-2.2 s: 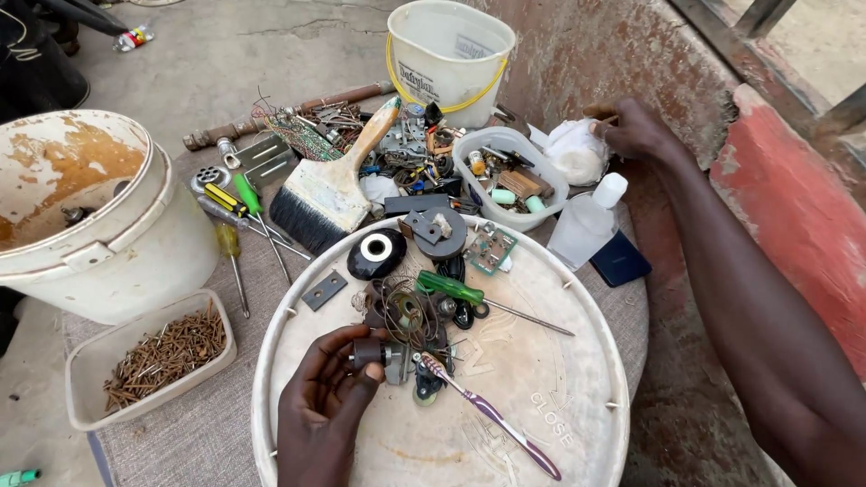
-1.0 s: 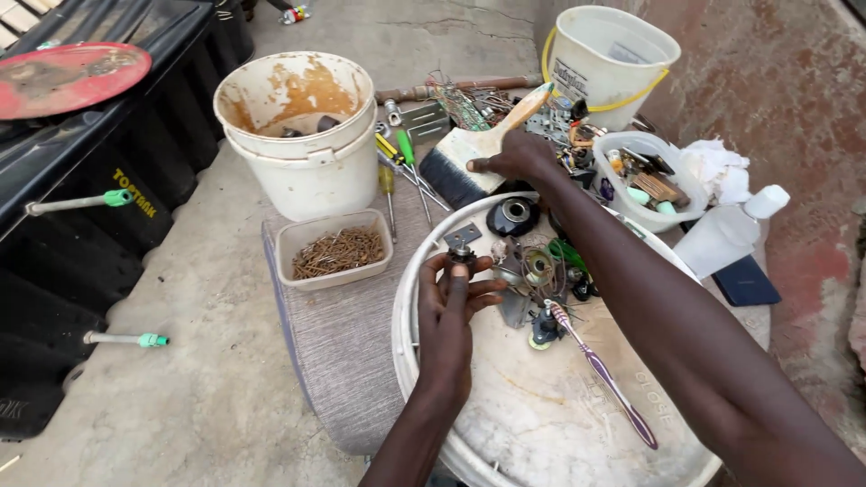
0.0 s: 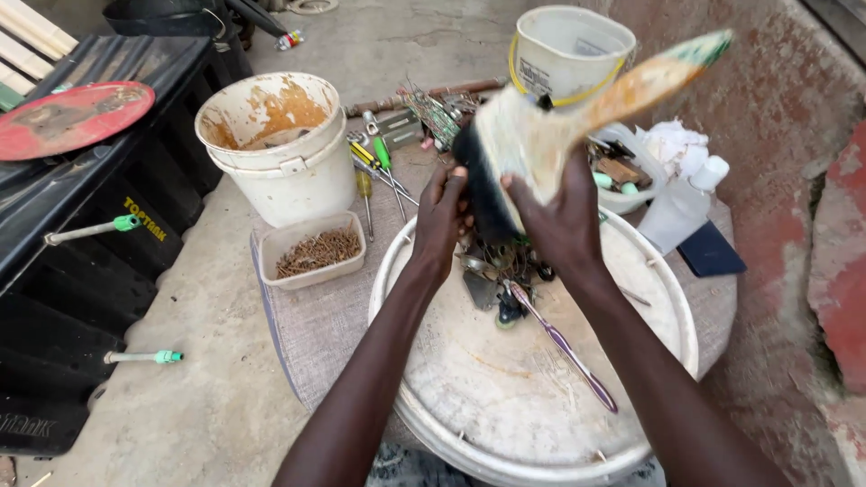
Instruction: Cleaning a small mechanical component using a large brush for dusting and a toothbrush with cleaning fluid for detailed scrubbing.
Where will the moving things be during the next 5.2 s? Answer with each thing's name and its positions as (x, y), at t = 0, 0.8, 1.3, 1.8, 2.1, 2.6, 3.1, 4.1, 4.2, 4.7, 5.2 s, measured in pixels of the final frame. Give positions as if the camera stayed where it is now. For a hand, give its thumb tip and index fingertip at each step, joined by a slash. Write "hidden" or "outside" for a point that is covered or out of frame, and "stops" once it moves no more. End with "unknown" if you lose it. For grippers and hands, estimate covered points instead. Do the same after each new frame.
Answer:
small dark cylindrical mechanical component: (436, 201) (447, 152) (455, 152) (463, 152) (467, 152) (454, 151) (440, 150) (454, 147) (458, 150) (457, 164) (456, 159)
large paintbrush with wooden handle: (539, 146) (592, 128) (537, 131) (544, 150) (588, 150) (533, 148) (542, 167) (559, 162) (586, 138) (549, 157) (562, 139)
left hand: (461, 170)/(467, 171) (427, 133)/(461, 141) (459, 129)/(457, 124) (442, 138)/(459, 136) (456, 148)/(460, 138) (457, 143)/(483, 141) (421, 141)/(455, 141) (436, 138)/(469, 132) (436, 140)/(467, 129) (440, 144)/(461, 150) (442, 150)/(458, 150)
right hand: (503, 174)/(542, 127) (556, 153)/(600, 108) (514, 132)/(569, 122) (513, 162)/(557, 145) (558, 169)/(583, 146) (518, 164)/(559, 114) (535, 183)/(561, 140) (533, 173)/(568, 166) (555, 150)/(613, 129) (526, 168)/(588, 119) (545, 170)/(587, 120)

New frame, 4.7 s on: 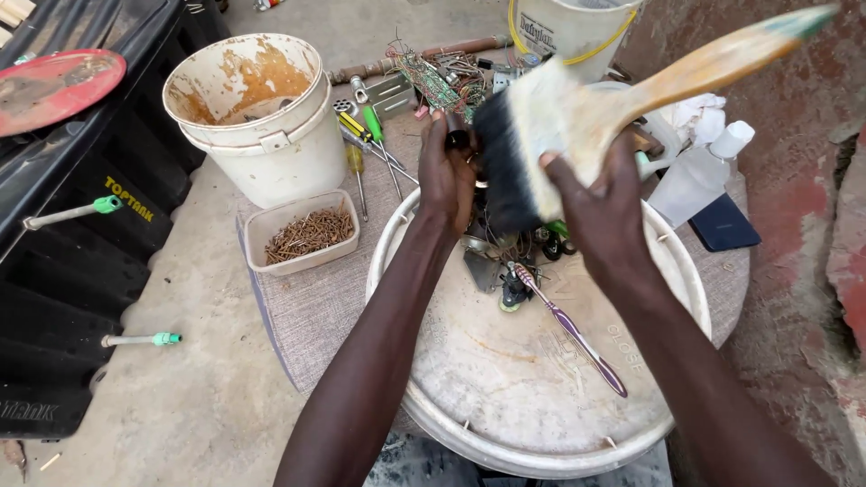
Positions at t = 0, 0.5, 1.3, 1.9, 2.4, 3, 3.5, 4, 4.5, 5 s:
small dark cylindrical mechanical component: (457, 138) (457, 132) (469, 122) hidden hidden (463, 132) (402, 137) (434, 141) (451, 148) (472, 143)
large paintbrush with wooden handle: (564, 133) (584, 110) (556, 70) (552, 134) (537, 114) (560, 97) (514, 5) (456, 115) stops
left hand: (439, 115)/(462, 122) (441, 122)/(459, 121) (449, 107)/(480, 120) (450, 113)/(461, 103) (457, 127)/(467, 118) (445, 128)/(464, 123) (386, 139)/(401, 133) (421, 133)/(434, 136) (439, 123)/(454, 133) (465, 116)/(479, 129)
right hand: (535, 143)/(605, 86) (557, 146)/(605, 87) (537, 118)/(563, 95) (524, 157)/(549, 105) (536, 154)/(559, 87) (541, 142)/(579, 81) (512, 32)/outside (489, 102)/(495, 83) (734, 130)/(749, 108) (682, 138)/(706, 100)

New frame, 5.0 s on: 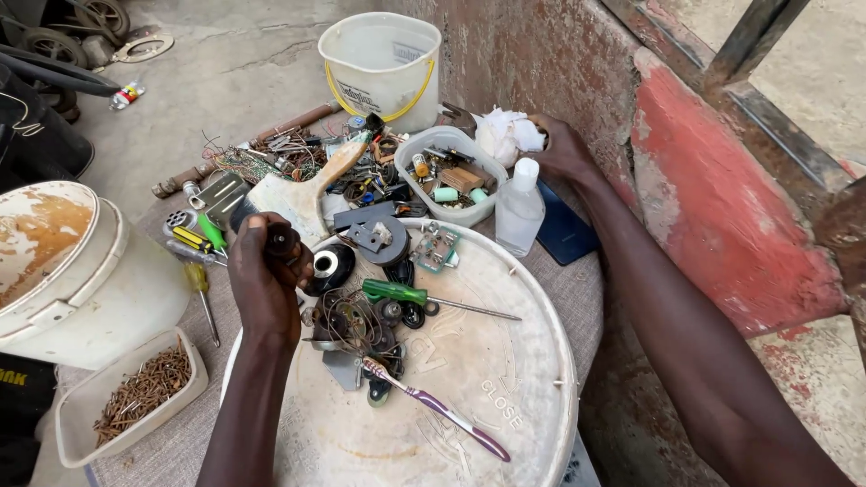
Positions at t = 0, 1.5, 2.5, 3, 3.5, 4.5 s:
white bundle of cotton wool: (506, 137) (354, 159) (346, 158) stops
left hand: (259, 221)/(287, 225) (340, 165)/(350, 158) (364, 195)/(319, 152) (364, 195)/(317, 150) (355, 186)/(310, 147) (361, 184)/(318, 151)
right hand: (511, 159)/(520, 120) (374, 147)/(383, 140) (382, 161)/(377, 141) (395, 157)/(391, 157) (395, 155)/(395, 159) (386, 162)/(390, 166)

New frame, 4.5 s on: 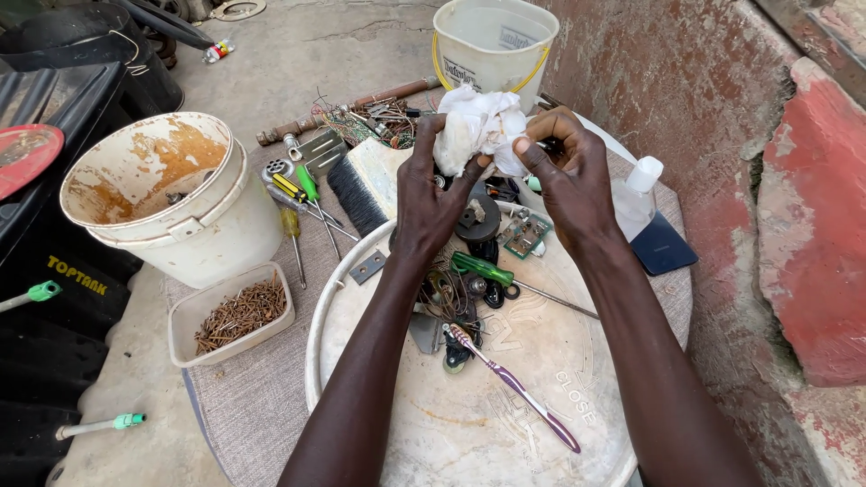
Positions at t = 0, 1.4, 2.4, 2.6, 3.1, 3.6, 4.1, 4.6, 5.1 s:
white bundle of cotton wool: (480, 130) (449, 120) (458, 112) (454, 108) (382, 105) (428, 115) (433, 131) (430, 131) (365, 120)
small tuft of white cotton wool: hidden hidden hidden hidden (506, 138) (481, 143) (491, 147) (502, 152) (514, 157)
left hand: (492, 153)/(455, 116) (454, 146)/(430, 126) (456, 135)/(437, 117) (451, 130)/(431, 113) (376, 131)/(348, 114) (426, 150)/(405, 116) (466, 170)/(408, 117) (453, 147)/(413, 119) (386, 130)/(340, 111)
right hand: (516, 137)/(518, 142) (500, 145)/(502, 138) (516, 134)/(507, 169) (517, 133)/(503, 161) (525, 129)/(513, 158) (484, 146)/(478, 154) (465, 153)/(466, 178) (460, 163)/(477, 191) (511, 148)/(504, 171)

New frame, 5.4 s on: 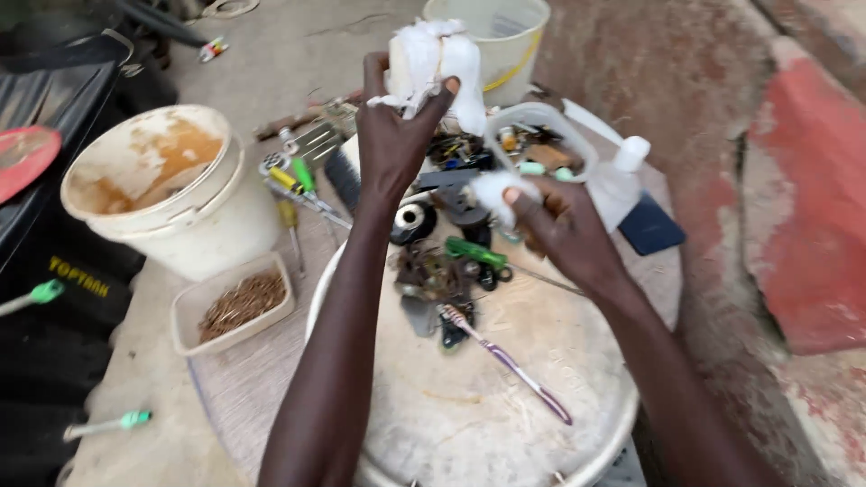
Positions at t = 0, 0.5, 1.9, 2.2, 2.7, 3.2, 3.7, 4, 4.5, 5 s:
small dark cylindrical mechanical component: hidden hidden hidden (418, 169) (419, 172) (428, 168) (417, 169) (410, 173) (391, 160) (400, 167)
white bundle of cotton wool: (434, 70) (640, 115) (633, 118) stops
small tuft of white cotton wool: (501, 193) (584, 263) (398, 186) (411, 152) (424, 152) (450, 145) (449, 149) (461, 161) (451, 151) (411, 162)
left hand: (453, 85)/(412, 70) (635, 144)/(635, 90) (402, 182)/(407, 141) (410, 161)/(418, 127) (411, 163)/(417, 136) (414, 162)/(423, 124) (443, 183)/(430, 142) (438, 189)/(425, 141) (385, 157)/(402, 143) (391, 166)/(414, 155)
right hand: (510, 195)/(521, 223) (600, 261)/(607, 300) (408, 168)/(394, 161) (410, 148)/(402, 145) (424, 149)/(415, 151) (449, 138)/(443, 138) (445, 151)/(440, 137) (450, 167)/(446, 158) (449, 158)/(444, 138) (418, 176)/(404, 168)

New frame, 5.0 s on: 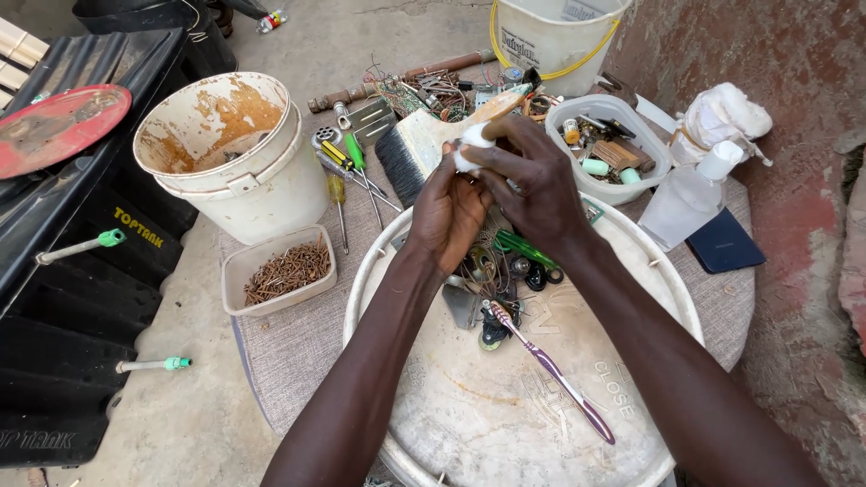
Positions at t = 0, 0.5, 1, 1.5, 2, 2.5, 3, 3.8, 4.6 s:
small dark cylindrical mechanical component: (456, 150) (465, 145) (451, 146) (465, 141) (456, 141) (456, 146) (459, 138) (438, 149) (451, 150)
small tuft of white cotton wool: (472, 146) (488, 155) (476, 146) (479, 161) (478, 165) (472, 163) (494, 137) (452, 150) (525, 124)
left hand: (447, 148)/(472, 139) (461, 147)/(484, 127) (435, 137)/(464, 133) (461, 140)/(483, 123) (448, 149)/(466, 141) (448, 141)/(472, 131) (445, 141)/(467, 133) (428, 139)/(457, 140) (479, 157)/(462, 138)
right hand: (477, 161)/(464, 152) (484, 145)/(485, 153) (462, 157)/(464, 130) (474, 163)/(474, 165) (474, 157)/(479, 151) (466, 163)/(462, 153) (495, 134)/(499, 135) (452, 167)/(446, 133) (508, 132)/(510, 115)

